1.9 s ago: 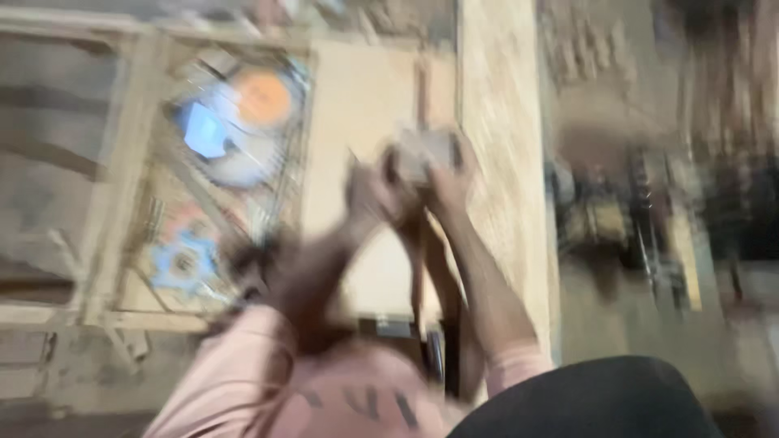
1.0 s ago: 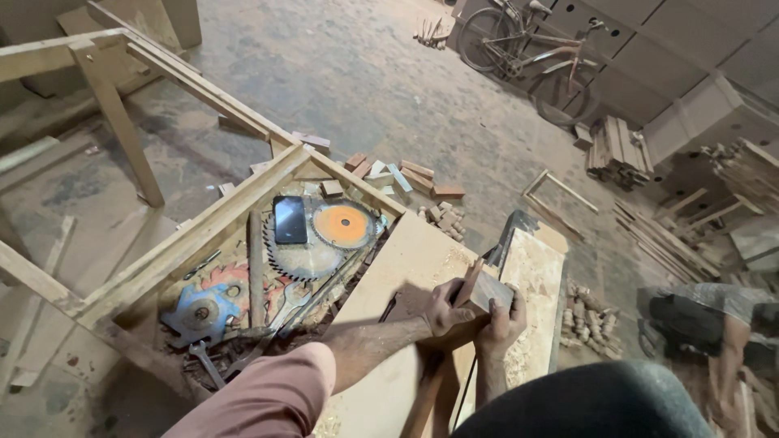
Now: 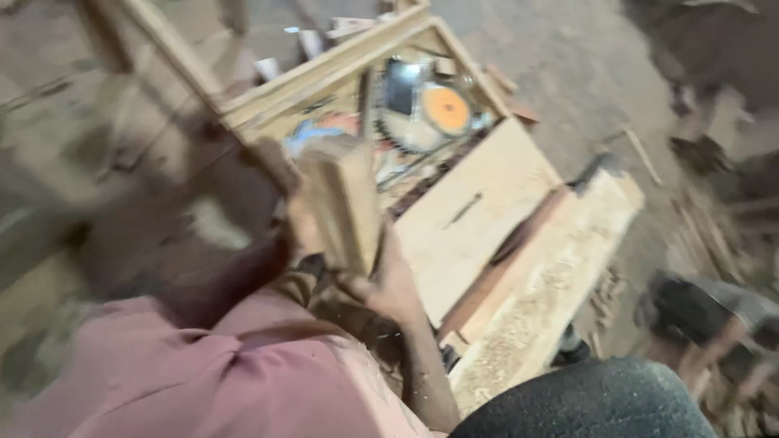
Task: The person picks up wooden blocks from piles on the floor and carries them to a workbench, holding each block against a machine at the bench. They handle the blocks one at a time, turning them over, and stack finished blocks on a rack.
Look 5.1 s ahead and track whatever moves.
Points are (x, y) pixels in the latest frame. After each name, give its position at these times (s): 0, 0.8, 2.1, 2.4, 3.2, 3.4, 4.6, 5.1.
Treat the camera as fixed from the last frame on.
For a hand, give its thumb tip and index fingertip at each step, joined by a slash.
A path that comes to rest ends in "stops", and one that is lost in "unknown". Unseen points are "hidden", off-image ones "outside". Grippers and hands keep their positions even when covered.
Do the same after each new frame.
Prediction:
orange-brown wooden block: hidden outside (448, 297) (513, 292) (538, 261) (545, 257) (606, 196) (513, 274)
left hand: (356, 231)/(353, 176) outside (403, 276)/(440, 238) (498, 300)/(511, 269) (521, 278)/(522, 239) (525, 273)/(528, 236) (598, 211)/(599, 180) (513, 256)/(521, 256)
right hand: (346, 275)/(384, 213) (220, 194)/(216, 196) (444, 307)/(500, 296) (514, 291)/(551, 281) (550, 273)/(561, 256) (560, 270)/(565, 252) (627, 198)/(633, 184) (547, 280)/(556, 256)

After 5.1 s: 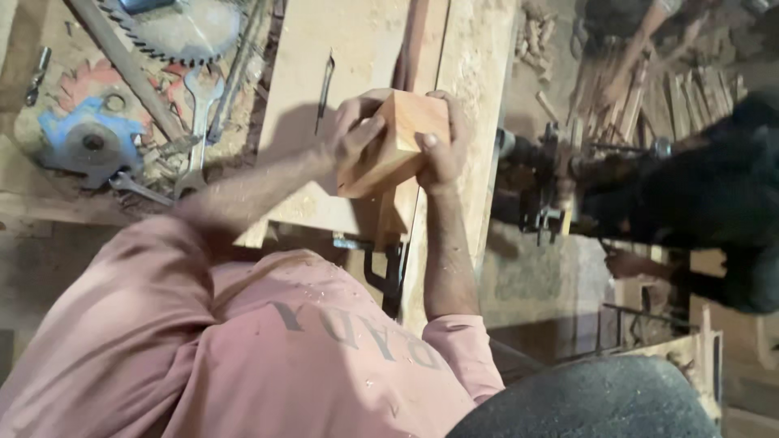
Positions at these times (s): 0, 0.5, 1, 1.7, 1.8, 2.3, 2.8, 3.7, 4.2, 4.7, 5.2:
orange-brown wooden block: (397, 141) (410, 154) (423, 103) (435, 66) (438, 60) outside (265, 63) (16, 301) hidden hidden hidden
left hand: (383, 123)/(401, 105) (395, 187)/(389, 129) (406, 138)/(400, 80) (424, 98)/(413, 46) (428, 92)/(416, 40) (450, 13)/outside (266, 109)/(244, 34) outside unknown
right hand: (428, 135)/(431, 89) (426, 161)/(435, 123) (439, 108)/(447, 73) (459, 68)/(461, 35) (462, 60)/(463, 27) outside (271, 150)/(297, 28) outside (54, 353)/(73, 328) (105, 359)/(126, 336) (103, 354)/(119, 329)

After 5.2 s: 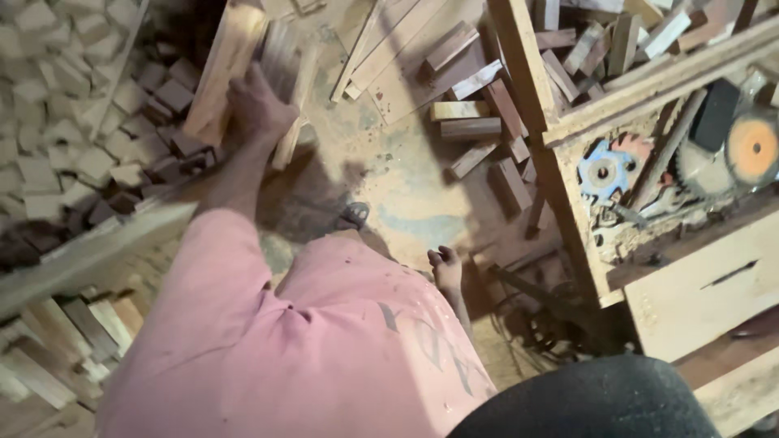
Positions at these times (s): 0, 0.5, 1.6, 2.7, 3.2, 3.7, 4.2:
wooden block with grey end: (279, 63) (502, 246) (776, 393) outside outside outside outside
left hand: (291, 113)/(252, 70) (464, 215)/(487, 219) (733, 398)/(769, 357) outside outside outside outside
right hand: (426, 244)/(435, 238) (585, 270)/(565, 239) outside outside outside outside outside

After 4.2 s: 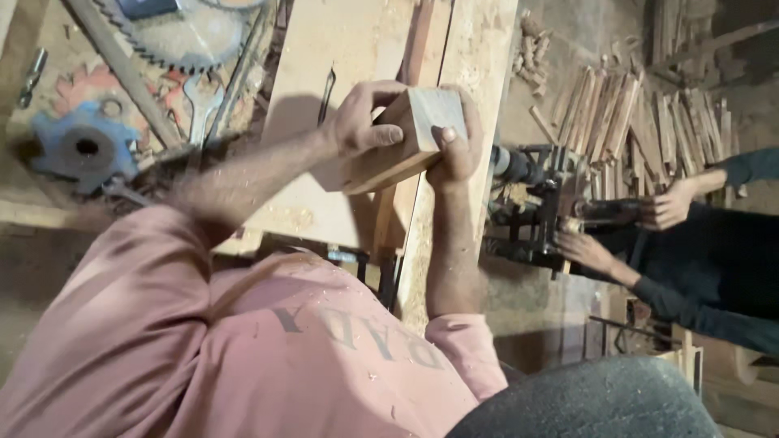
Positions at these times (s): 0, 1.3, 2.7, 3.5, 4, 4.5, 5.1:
wooden block with grey end: (405, 137) (447, 117) outside hidden outside hidden hidden
left hand: (402, 145)/(414, 92) (413, 145)/(400, 88) outside outside outside unknown
right hand: (450, 127)/(447, 80) (445, 121)/(451, 83) outside (107, 330)/(98, 350) (74, 340)/(74, 349) outside outside

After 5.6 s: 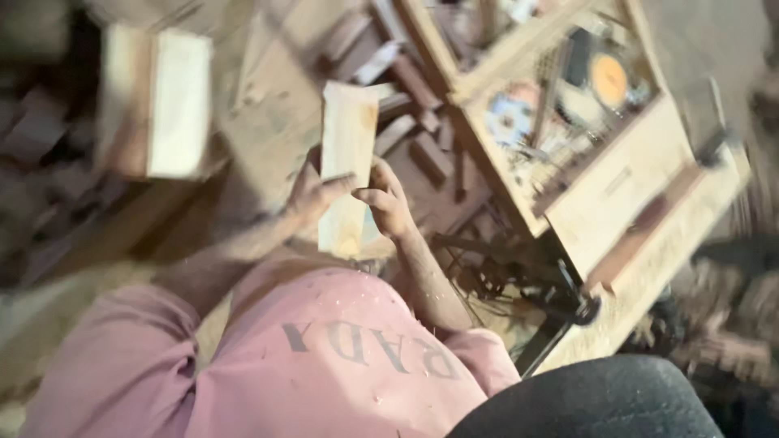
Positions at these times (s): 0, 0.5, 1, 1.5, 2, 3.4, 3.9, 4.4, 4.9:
pale cream wooden block: (348, 168) (510, 248) (576, 218) (648, 260) (646, 258) (657, 209) (692, 216) (704, 206) (755, 171)
left hand: (357, 179)/(357, 156) (499, 225)/(507, 212) (579, 273)/(589, 246) (640, 280)/(664, 240) (653, 279)/(659, 247) (678, 229)/(661, 200) (698, 231)/(699, 204) (708, 217)/(719, 183) (762, 181)/(759, 152)
right hand: (363, 196)/(357, 154) (591, 290)/(580, 252) (578, 273)/(547, 261) (684, 273)/(698, 259) (670, 275)/(683, 257) (678, 220)/(689, 209) (724, 234)/(730, 214) (735, 218)/(744, 199) outside

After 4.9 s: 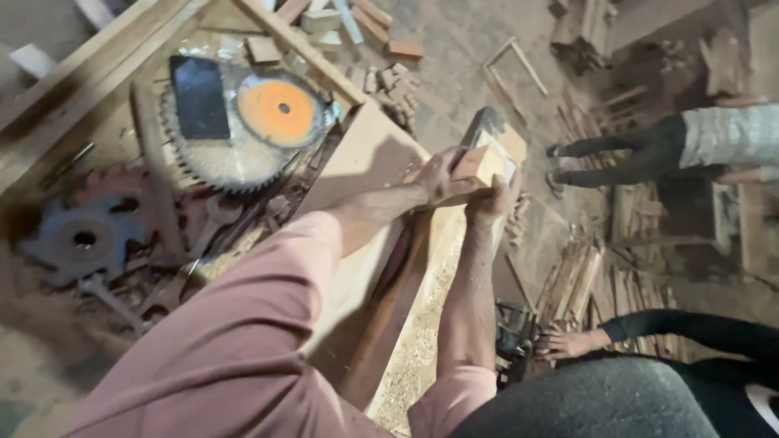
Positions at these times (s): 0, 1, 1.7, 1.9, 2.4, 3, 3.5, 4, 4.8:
pale cream wooden block: (484, 170) (404, 352) (418, 306) (427, 289) (441, 264) (465, 212) (474, 161) (193, 263) outside
left hand: (485, 187)/(477, 149) (395, 384)/(394, 318) (407, 337)/(407, 273) (414, 321)/(416, 257) (433, 293)/(427, 234) (458, 236)/(451, 186) (461, 150)/(474, 120) (113, 200)/(185, 177) outside
right hand: (501, 177)/(504, 149) (434, 381)/(442, 328) (428, 322)/(446, 285) (439, 307)/(455, 271) (457, 281)/(469, 246) (479, 225)/(489, 195) (517, 165)/(541, 132) (218, 391)/(240, 319) outside

